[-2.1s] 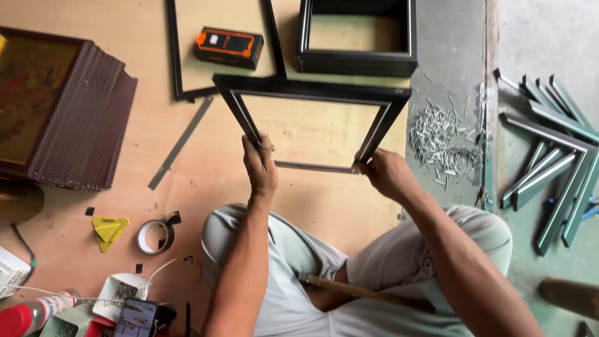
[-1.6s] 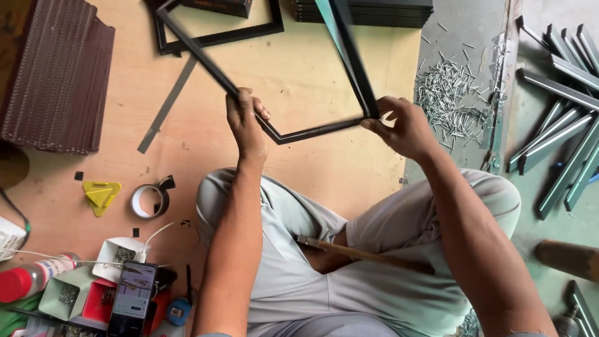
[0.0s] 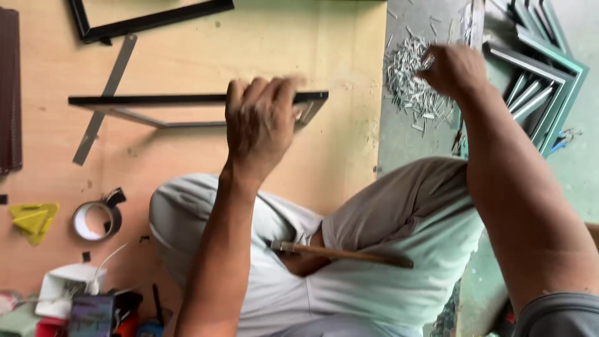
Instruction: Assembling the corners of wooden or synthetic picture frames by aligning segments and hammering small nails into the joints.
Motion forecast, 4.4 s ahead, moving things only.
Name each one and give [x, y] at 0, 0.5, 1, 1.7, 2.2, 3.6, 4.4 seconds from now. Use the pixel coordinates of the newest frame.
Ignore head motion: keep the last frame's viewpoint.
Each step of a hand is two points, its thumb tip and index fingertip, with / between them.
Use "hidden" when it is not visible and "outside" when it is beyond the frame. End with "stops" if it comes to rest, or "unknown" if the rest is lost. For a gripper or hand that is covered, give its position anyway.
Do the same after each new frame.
hammer with wooden handle: [339, 254] [339, 254] [339, 254] [339, 254] [339, 254] [396, 121] [384, 97]
small silver nail: hidden hidden [385, 56] [316, 84] hidden [320, 82] [321, 85]
left hand: [300, 99]/[301, 78] [319, 97]/[309, 81] [333, 109]/[296, 82] [337, 88]/[288, 88] [327, 83]/[290, 84] [333, 93]/[288, 98] [331, 91]/[291, 88]
right hand: [410, 74]/[419, 61] [414, 92]/[416, 85] [392, 54]/[390, 39] [322, 78]/[325, 79] [328, 78]/[321, 84] [431, 151]/[428, 134] [358, 113]/[364, 106]

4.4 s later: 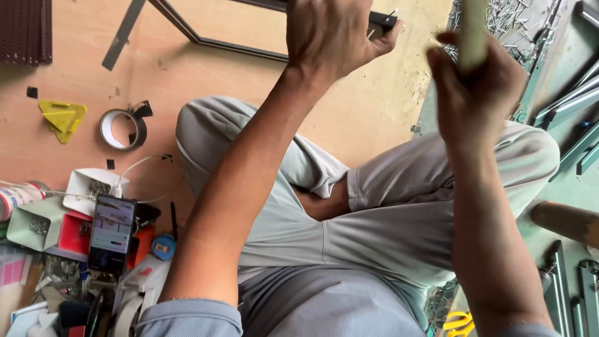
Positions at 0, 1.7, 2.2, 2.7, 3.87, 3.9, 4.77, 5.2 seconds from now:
black rectangular picture frame: [257, 21] hidden hidden [255, 23] [281, 9] [279, 8] outside outside
hammer with wooden handle: [473, 33] [521, 52] [455, 46] [448, 82] [354, 214] stops
small silver nail: [393, 14] hidden hidden hidden outside outside hidden hidden
right hand: [433, 50]/[442, 43] [505, 85]/[498, 58] [507, 85]/[498, 66] [455, 125]/[454, 106] [471, 53]/[482, 31] [471, 57]/[483, 35] [481, 71]/[485, 65] [487, 58]/[484, 51]

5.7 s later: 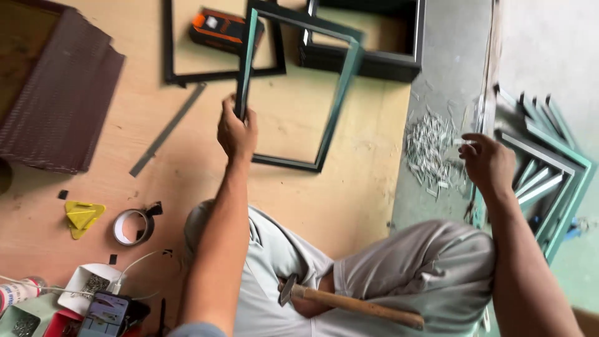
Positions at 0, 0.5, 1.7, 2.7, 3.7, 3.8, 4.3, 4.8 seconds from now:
black rectangular picture frame: [295, 86] [295, 138] [276, 148] [282, 142] [284, 143] [284, 145] [284, 142] [283, 133]
hammer with wooden handle: [350, 303] [350, 303] [350, 303] [350, 303] [530, 174] [456, 156] [459, 159] [461, 162]
small silver nail: [463, 141] [431, 154] [375, 136] [385, 125] [386, 122] [383, 131] [383, 132] [384, 124]
left hand: [247, 110]/[235, 97] [232, 88]/[225, 75] [358, 141]/[353, 128] [392, 162]/[342, 132] [397, 132]/[343, 136] [396, 133]/[342, 138] [401, 142]/[345, 135] [396, 133]/[345, 133]
right hand: [465, 145]/[464, 138] [437, 154]/[434, 149] [383, 129]/[386, 134] [398, 213]/[404, 187] [492, 185]/[483, 158] [486, 181]/[477, 153] [467, 192]/[466, 155] [481, 192]/[473, 158]

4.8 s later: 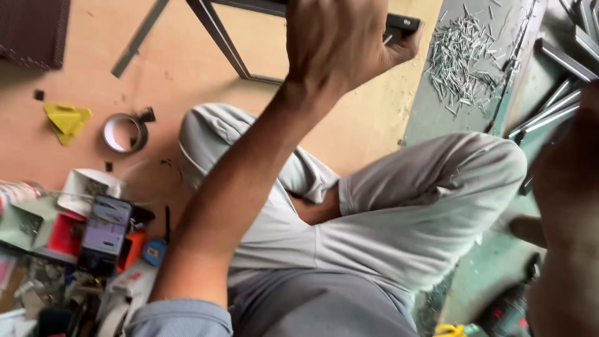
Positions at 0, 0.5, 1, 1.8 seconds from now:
black rectangular picture frame: [285, 36] [292, 45] [288, 21] outside
hammer with wooden handle: [511, 41] [509, 50] [349, 228] [336, 212]
small silver nail: [407, 22] [402, 36] hidden hidden
left hand: [419, 35]/[358, 37] [417, 48]/[358, 42] outside outside
right hand: [512, 102]/[509, 61] [508, 107]/[518, 77] [349, 237]/[343, 215] [362, 93]/[368, 81]

